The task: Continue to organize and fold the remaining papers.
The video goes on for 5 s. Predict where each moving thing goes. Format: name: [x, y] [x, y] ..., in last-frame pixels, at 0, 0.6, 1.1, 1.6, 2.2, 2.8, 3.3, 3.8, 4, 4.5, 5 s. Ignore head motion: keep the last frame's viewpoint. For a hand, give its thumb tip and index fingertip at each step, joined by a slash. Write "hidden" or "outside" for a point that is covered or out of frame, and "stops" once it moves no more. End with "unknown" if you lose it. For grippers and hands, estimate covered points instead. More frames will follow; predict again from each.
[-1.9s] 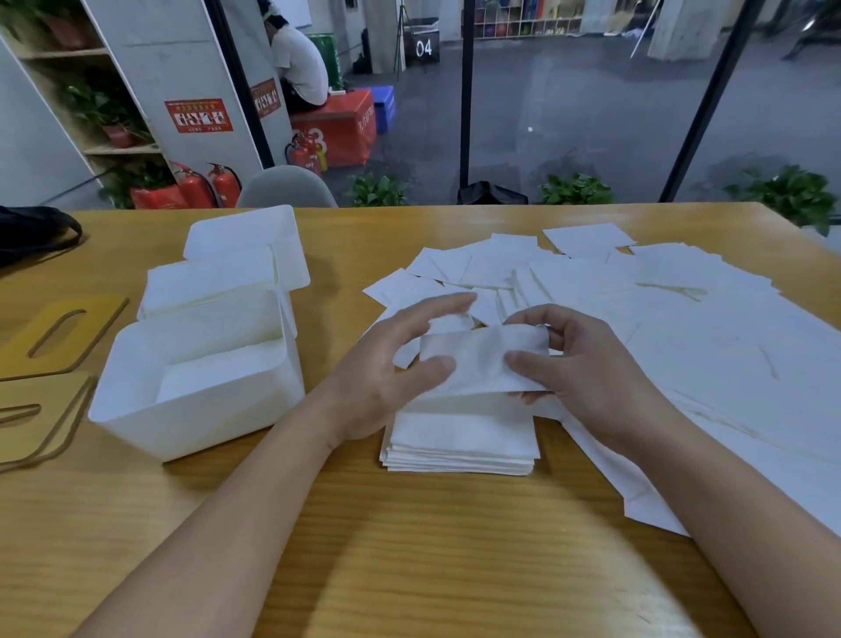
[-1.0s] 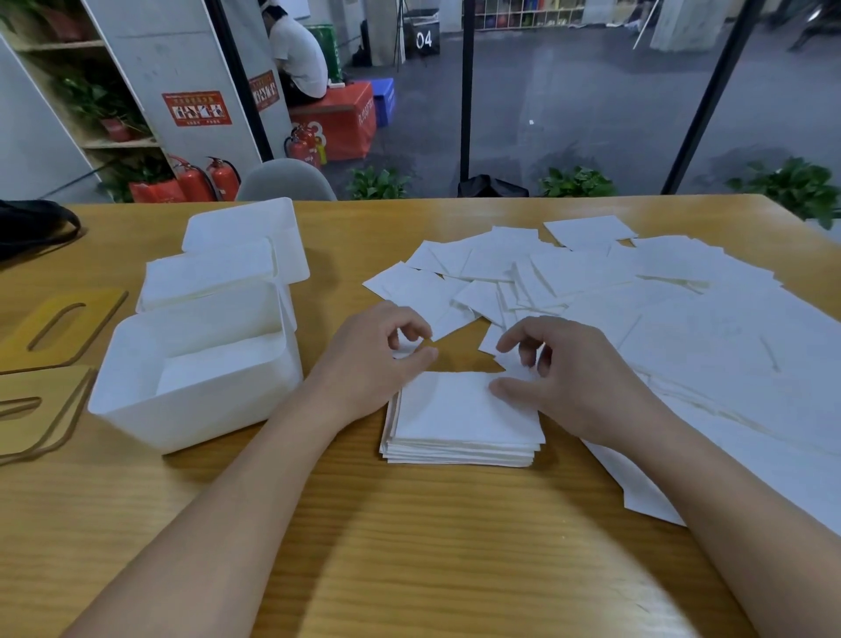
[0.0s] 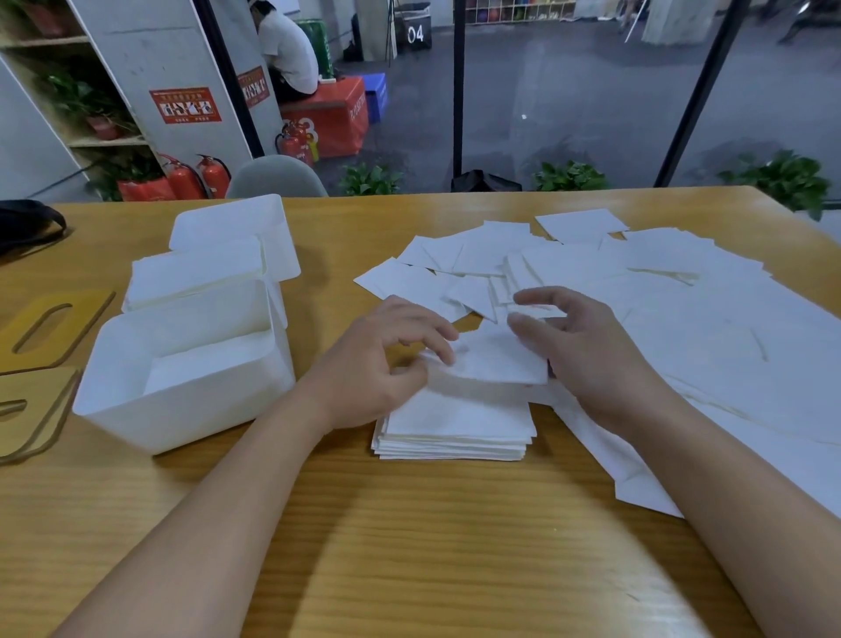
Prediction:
folded white paper: [489, 355] [467, 358] [459, 401] [456, 404] [456, 404] [456, 404] [456, 404] hidden hidden hidden hidden
folded white paper: [407, 287] [407, 287] [407, 287] [413, 302] [438, 305] [487, 331] [462, 357] [460, 399] stops
folded white paper: hidden hidden hidden hidden [401, 301] [401, 301] [401, 301] [401, 301] [415, 315] [435, 311] [474, 319]
left hand: [423, 362]/[450, 362] [429, 320]/[441, 308] [428, 359]/[432, 341] [415, 342]/[421, 360] [419, 324]/[428, 329] [448, 341]/[459, 339] [429, 330]/[436, 305] [421, 343]/[425, 330] [411, 333]/[413, 317] [418, 323]/[420, 331] [441, 316]/[442, 289]
right hand: [515, 308]/[515, 294] [506, 330]/[491, 313] [488, 374]/[486, 361] [482, 369]/[485, 358] [499, 315]/[493, 291] [505, 331]/[495, 323] [500, 335]/[498, 320] [487, 378]/[494, 350] [486, 364]/[495, 339] [482, 343]/[483, 310] [492, 329]/[483, 326]

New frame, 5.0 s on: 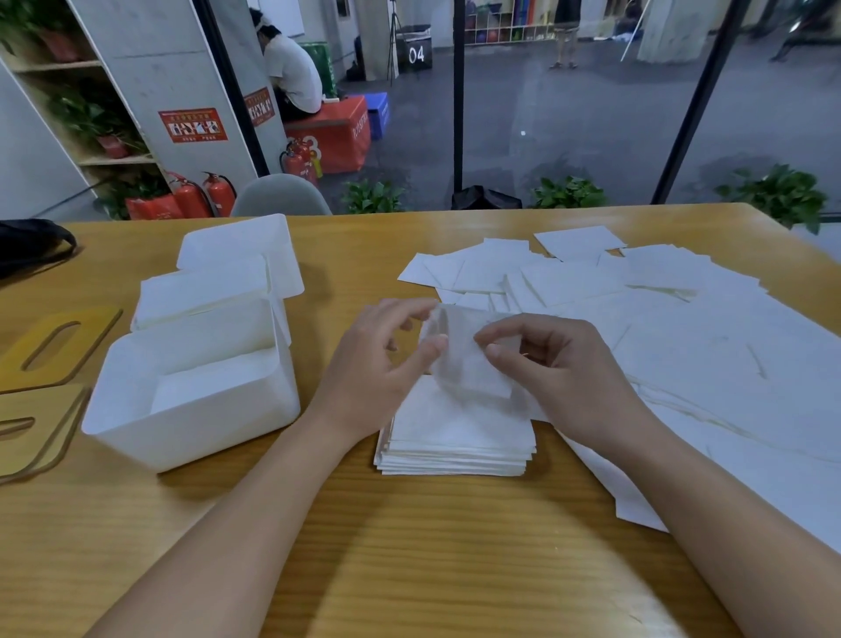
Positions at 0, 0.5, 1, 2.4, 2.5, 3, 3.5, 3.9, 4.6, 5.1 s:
stack of folded white papers: [456, 431] [456, 431] [454, 439] [482, 463] [483, 474] [478, 495] [471, 506] [463, 511] [465, 511] [424, 517]
folded white paper: [470, 349] [469, 401] [464, 478] hidden hidden hidden hidden hidden hidden hidden
left hand: [442, 335]/[442, 308] [424, 343]/[414, 295] [422, 390]/[400, 355] [436, 439]/[397, 367] [438, 450]/[404, 382] [449, 491]/[413, 388] [437, 502]/[401, 402] [433, 506]/[395, 398] [411, 464]/[370, 391] [360, 509]/[377, 470]
right hand: [491, 348]/[482, 345] [503, 357]/[495, 337] [506, 412]/[525, 379] [514, 463]/[539, 388] [513, 463]/[535, 392] [498, 475]/[516, 402] [508, 433]/[516, 402] [510, 425]/[503, 402] [513, 484]/[535, 430] [505, 491]/[511, 493]

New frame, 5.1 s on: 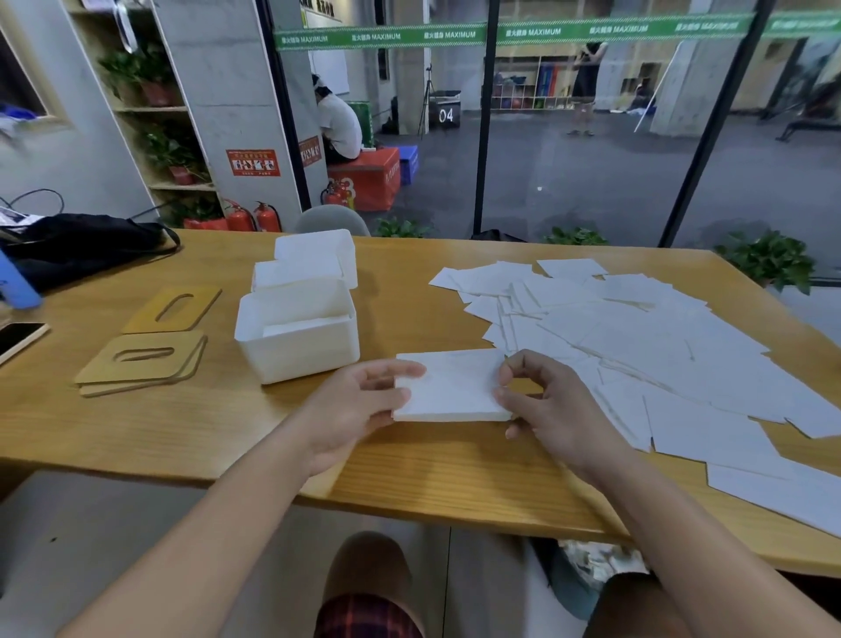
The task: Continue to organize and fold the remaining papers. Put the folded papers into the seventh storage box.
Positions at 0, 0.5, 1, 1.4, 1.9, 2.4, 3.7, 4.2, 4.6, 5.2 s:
stack of folded white papers: [452, 385] [355, 352] [296, 297] [300, 309] [299, 318] stops
left hand: [410, 392]/[421, 371] [318, 355]/[326, 331] [267, 295]/[278, 287] [275, 307]/[285, 305] [275, 309]/[287, 304] [292, 319]/[273, 323] [524, 353]/[522, 346] [524, 358]/[517, 354] [504, 340]/[508, 353] [501, 342]/[503, 347]
right hand: [500, 390]/[503, 389] [405, 357]/[397, 333] [325, 288]/[324, 273] [326, 307]/[319, 297] [324, 318]/[326, 299] [326, 315]/[322, 298] [542, 372]/[556, 357] [538, 344]/[550, 327] [523, 327]/[533, 338] [538, 315]/[532, 292]

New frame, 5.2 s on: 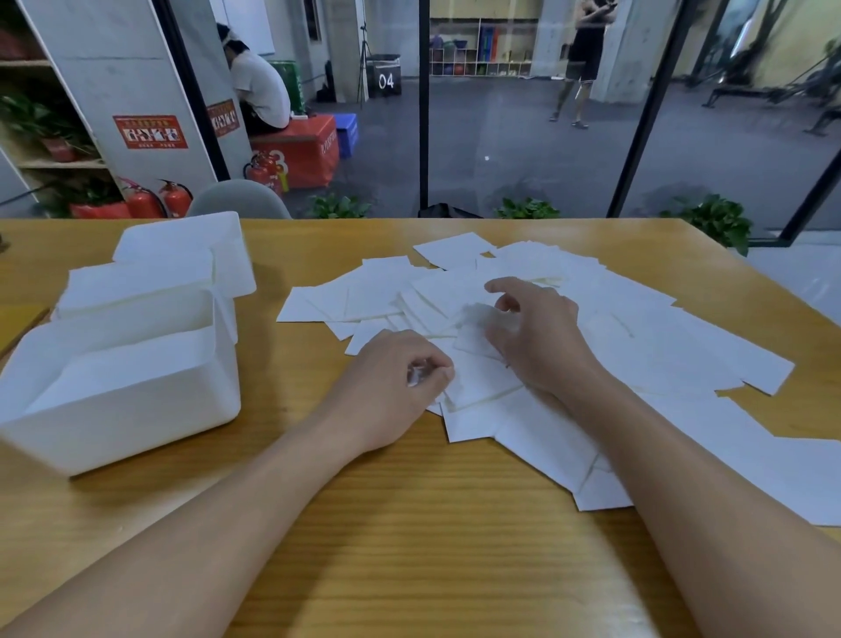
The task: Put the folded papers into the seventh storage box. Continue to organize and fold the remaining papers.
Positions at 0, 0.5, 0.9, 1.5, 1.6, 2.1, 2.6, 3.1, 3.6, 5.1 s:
folded white paper: [473, 371] [457, 359] [445, 392] [441, 469] [445, 479] [443, 483] [443, 483] [443, 483] [443, 483] hidden
folded white paper: hidden hidden hidden hidden hidden [460, 374] [449, 387] [434, 371] [439, 465] [447, 476]
left hand: [450, 367]/[453, 374] [426, 324]/[422, 333] [392, 348]/[396, 344] [412, 427]/[393, 425] [411, 444]/[385, 438] [434, 402]/[424, 406] [426, 330]/[434, 346] [419, 337]/[424, 345] [400, 435]/[371, 431] [425, 349]/[443, 344]
right hand: [498, 320]/[488, 289] [454, 343]/[447, 303] [469, 345]/[465, 340] [469, 426]/[478, 407] [476, 415]/[487, 397] [482, 378]/[498, 366] [448, 377]/[438, 379] [474, 333]/[466, 327] [465, 418]/[480, 420] [466, 367]/[470, 376]

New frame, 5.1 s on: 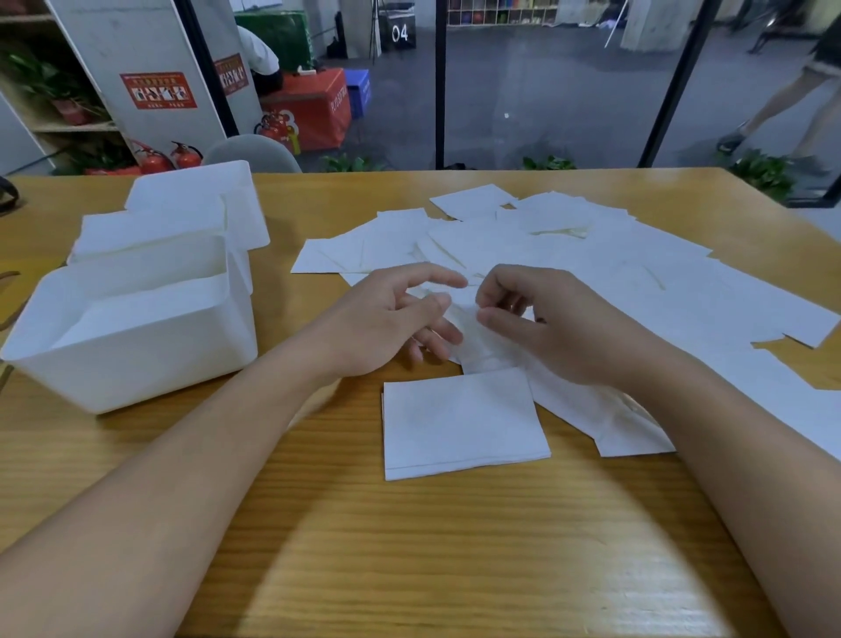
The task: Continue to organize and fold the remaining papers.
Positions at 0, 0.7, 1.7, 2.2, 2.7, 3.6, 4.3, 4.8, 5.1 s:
folded white paper: [467, 322] [456, 310] [446, 306] [452, 339] [459, 430] stops
folded white paper: hidden hidden hidden hidden hidden [446, 323] [464, 322] [457, 318] [475, 388]
left hand: [444, 295]/[461, 290] [434, 308]/[420, 292] [434, 278]/[432, 276] [416, 302]/[413, 301] [417, 398]/[400, 373] [436, 341]/[421, 346] [439, 302]/[439, 300] [429, 282]/[431, 296] [416, 353]/[399, 367]
right hand: [486, 314]/[490, 322] [480, 318]/[472, 311] [489, 292]/[484, 287] [496, 290]/[495, 295] [498, 381]/[511, 368] [462, 344]/[461, 351] [482, 290]/[476, 303] [495, 278]/[489, 283] [505, 331]/[511, 335]

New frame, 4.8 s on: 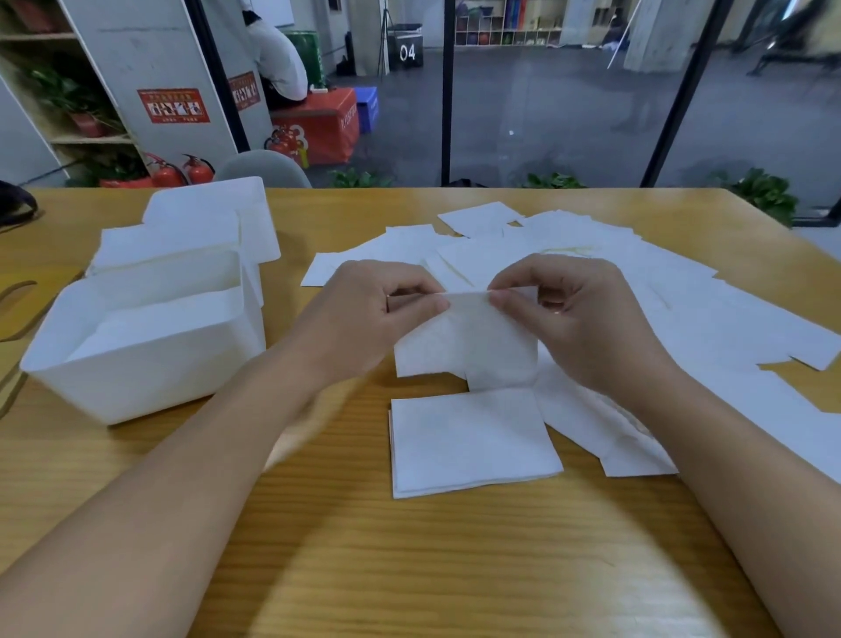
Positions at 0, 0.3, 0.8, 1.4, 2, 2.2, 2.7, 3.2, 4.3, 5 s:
folded white paper: [465, 335] [483, 406] [471, 438] [468, 439] [468, 439] [468, 439] [468, 439] [468, 439] hidden hidden
folded white paper: hidden hidden hidden [452, 341] [448, 299] [430, 313] [424, 282] [458, 294] [471, 439] [469, 441]
left hand: [438, 300]/[440, 313] [424, 369]/[407, 383] [421, 409]/[380, 401] [438, 342]/[406, 360] [424, 279]/[419, 278] [413, 286]/[413, 274] [410, 253]/[415, 223] [428, 262]/[428, 246] [416, 411]/[405, 387] [441, 326]/[434, 321]
right hand: [503, 297]/[497, 302] [513, 349]/[518, 353] [492, 375]/[513, 373] [461, 329]/[453, 303] [440, 379]/[419, 339] [448, 378]/[430, 353] [483, 297]/[492, 233] [502, 287]/[502, 286] [497, 397]/[510, 389] [482, 357]/[485, 342]

